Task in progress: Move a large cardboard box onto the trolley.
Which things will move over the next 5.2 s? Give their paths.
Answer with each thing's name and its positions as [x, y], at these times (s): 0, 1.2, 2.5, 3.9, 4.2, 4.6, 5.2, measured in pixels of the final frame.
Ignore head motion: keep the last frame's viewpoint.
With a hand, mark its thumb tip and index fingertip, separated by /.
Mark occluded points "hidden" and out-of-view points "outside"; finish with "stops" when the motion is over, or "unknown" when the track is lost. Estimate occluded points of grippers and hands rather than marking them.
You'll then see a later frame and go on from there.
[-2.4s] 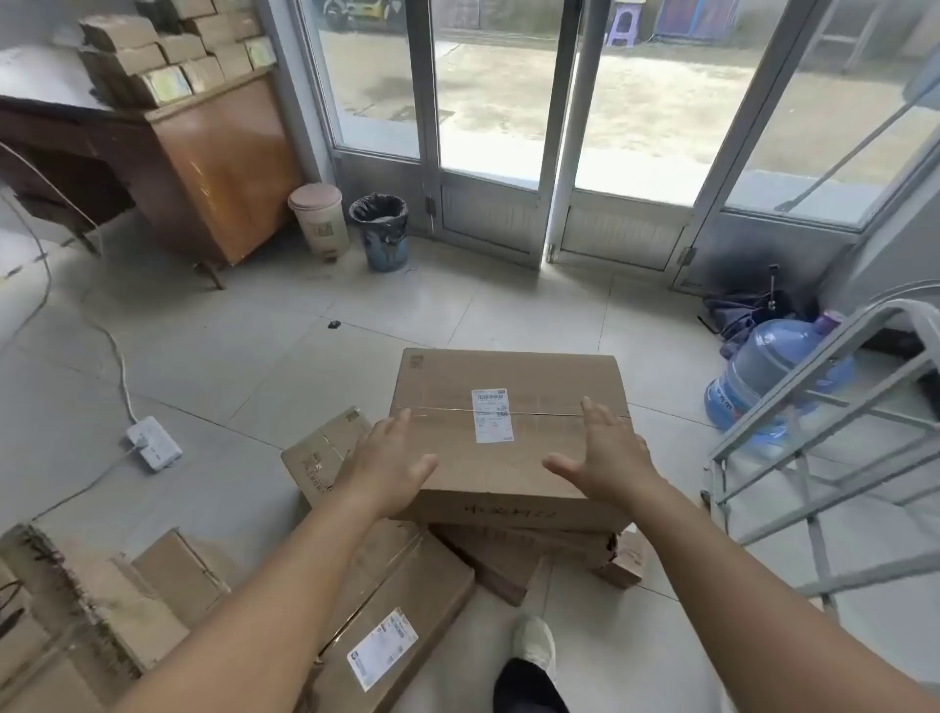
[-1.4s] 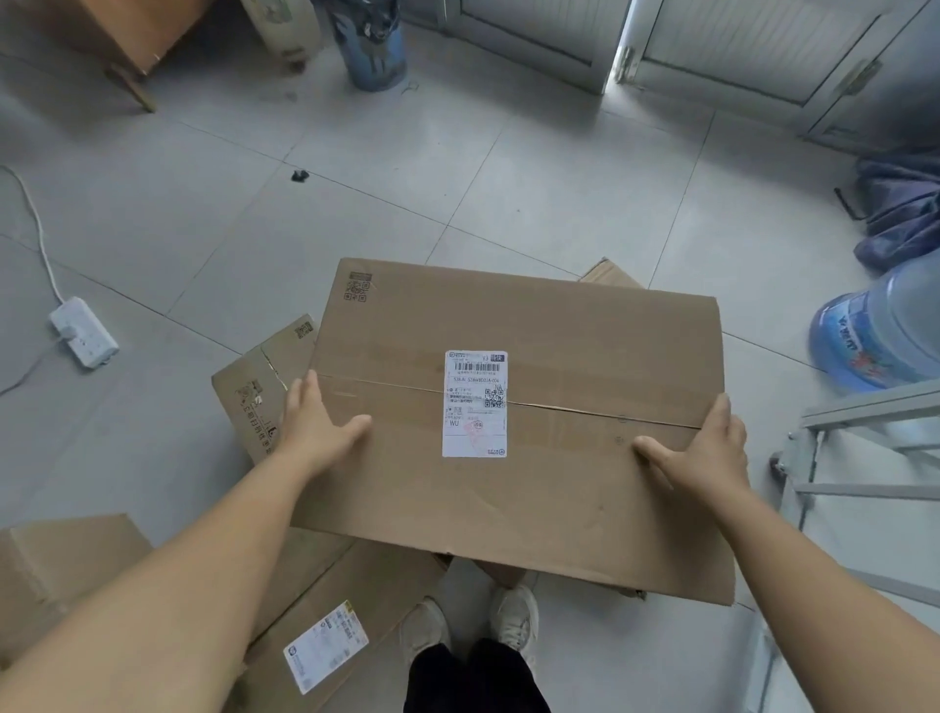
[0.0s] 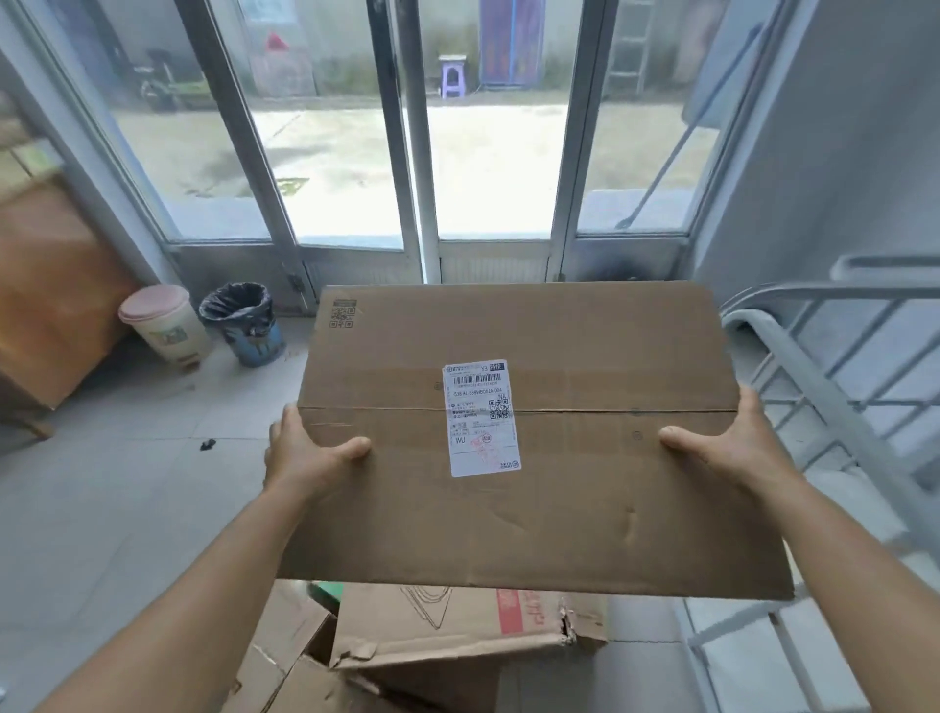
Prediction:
large brown cardboard box with shipping label: [523, 429] outside outside outside outside outside outside
left hand: [369, 437]/[303, 409] outside outside [881, 484]/[876, 460] [875, 488]/[876, 456] [855, 534]/[915, 528] [879, 531]/[931, 525]
right hand: [659, 430]/[723, 386] outside outside outside outside outside outside

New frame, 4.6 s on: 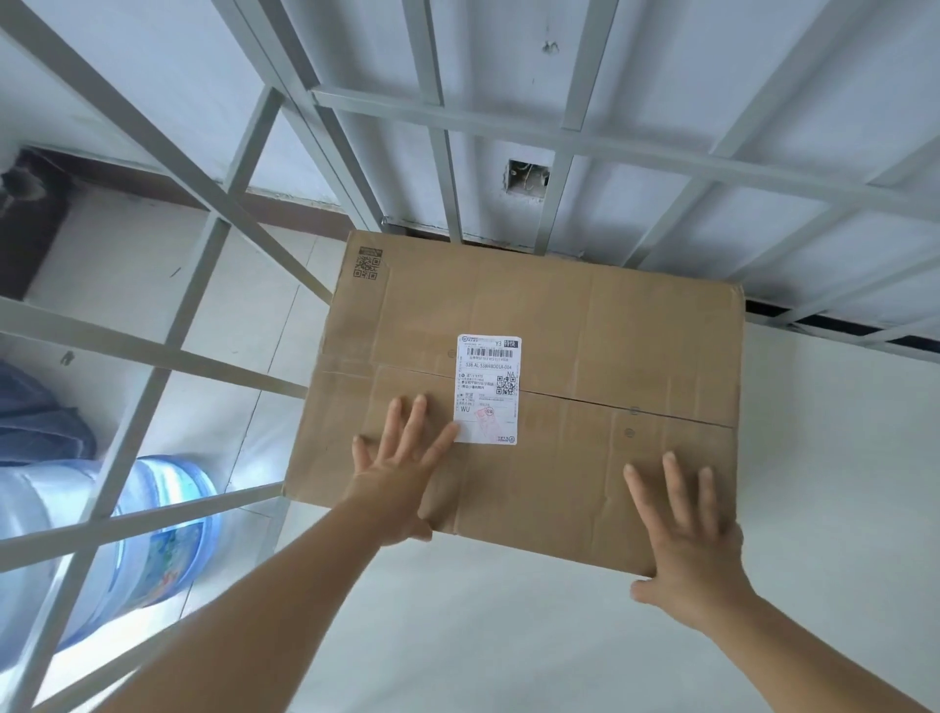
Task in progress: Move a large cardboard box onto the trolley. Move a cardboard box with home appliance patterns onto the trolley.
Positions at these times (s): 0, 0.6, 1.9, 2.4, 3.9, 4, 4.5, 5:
large brown cardboard box with shipping label: [524, 397] [526, 361] [540, 466] stops
left hand: [435, 532]/[452, 417] [441, 486]/[455, 387] unknown
right hand: [621, 583]/[641, 459] [645, 523]/[642, 413] unknown

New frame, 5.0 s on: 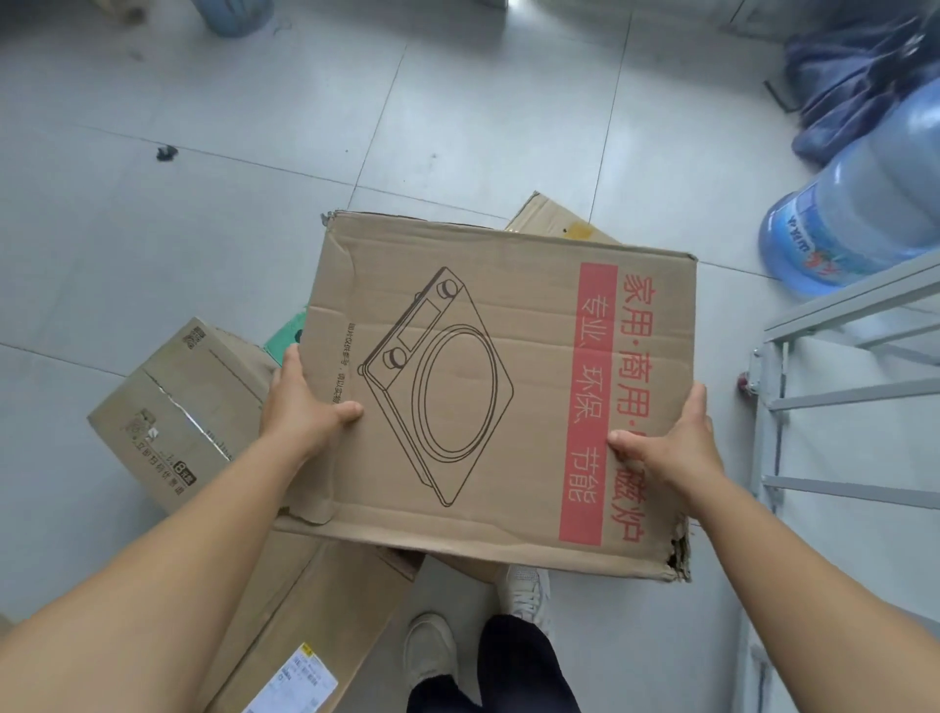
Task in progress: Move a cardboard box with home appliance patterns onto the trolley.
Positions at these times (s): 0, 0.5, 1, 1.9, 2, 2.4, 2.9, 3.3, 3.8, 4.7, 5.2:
cardboard box with induction cooker print: [496, 394] [633, 273] hidden hidden hidden hidden hidden hidden outside outside outside
left hand: [361, 405]/[302, 351] [310, 245]/[197, 119] unknown
right hand: [601, 435]/[679, 384] [930, 416]/outside unknown

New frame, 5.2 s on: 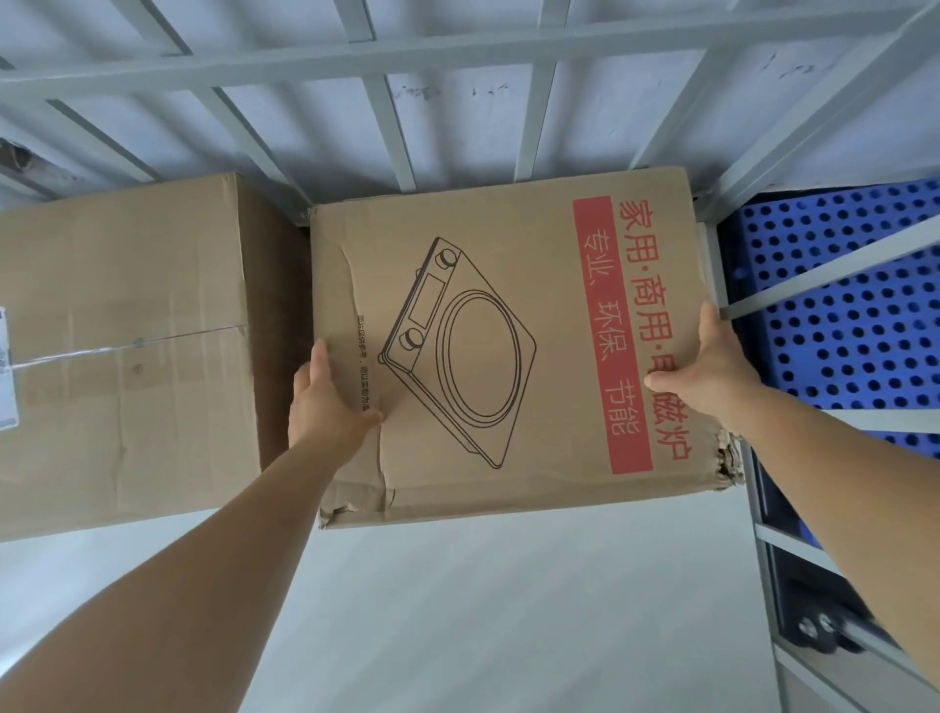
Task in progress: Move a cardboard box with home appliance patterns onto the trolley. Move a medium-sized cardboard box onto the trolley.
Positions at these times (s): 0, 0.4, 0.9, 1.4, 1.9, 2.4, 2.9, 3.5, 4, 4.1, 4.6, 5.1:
left hand: [381, 412]/[317, 337] [389, 433]/[342, 349] [444, 552]/[353, 324] unknown
right hand: [645, 380]/[704, 299] [632, 411]/[689, 317] [776, 570]/[878, 344] unknown

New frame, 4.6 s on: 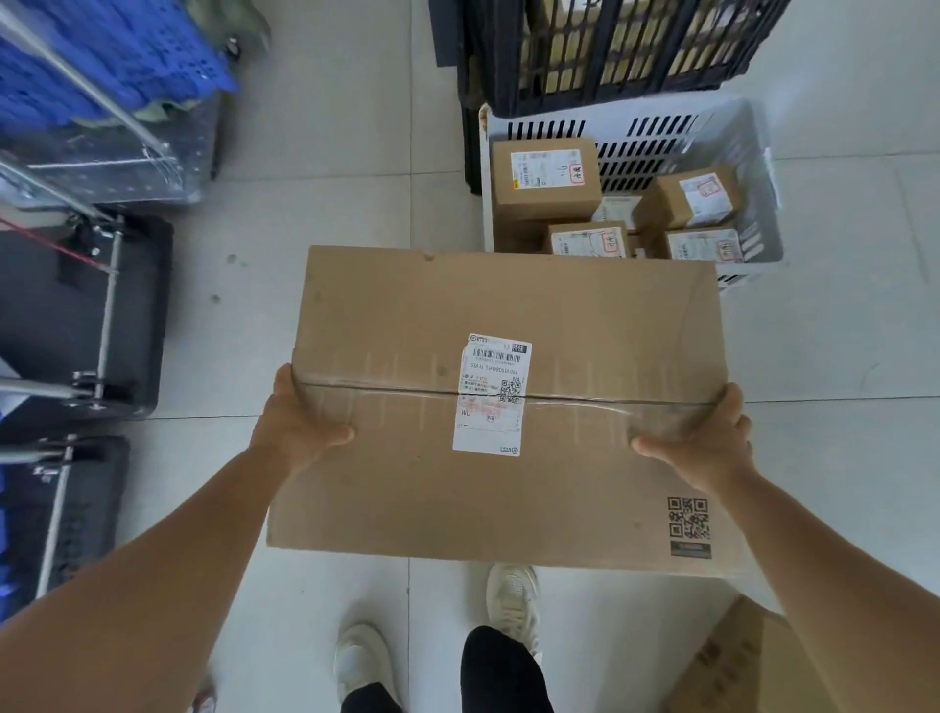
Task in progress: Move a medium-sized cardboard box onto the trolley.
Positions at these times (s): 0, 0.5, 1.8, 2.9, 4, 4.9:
medium brown cardboard box with label and QR code: [507, 407] [461, 402] hidden hidden hidden outside
left hand: [351, 432]/[309, 381] [249, 474]/[185, 416] unknown
right hand: [630, 442]/[723, 389] [630, 423]/[737, 333] unknown

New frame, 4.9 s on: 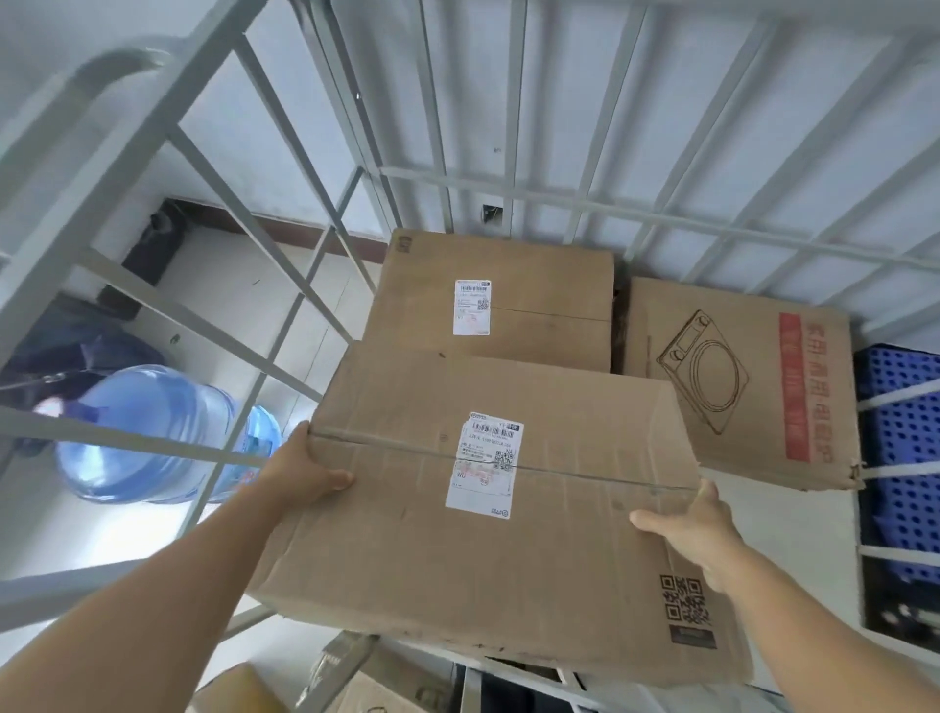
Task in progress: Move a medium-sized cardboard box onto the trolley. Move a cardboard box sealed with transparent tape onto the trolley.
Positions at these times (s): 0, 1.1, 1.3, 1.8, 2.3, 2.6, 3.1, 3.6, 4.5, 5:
medium brown cardboard box with label and QR code: [499, 500] [448, 461] [448, 460] [453, 471] [453, 471] [453, 471] [453, 471] hidden hidden hidden
left hand: [350, 477]/[315, 430] [349, 453]/[318, 426] [352, 458]/[317, 430] [364, 459]/[332, 414] [468, 409]/[450, 345] [543, 415]/[534, 327] [882, 584]/outside unknown
right hand: [628, 515]/[705, 480] [537, 510]/[578, 501] [531, 510]/[579, 497] [532, 501]/[576, 461] [575, 447]/[605, 379] [644, 452]/[687, 366] outside unknown

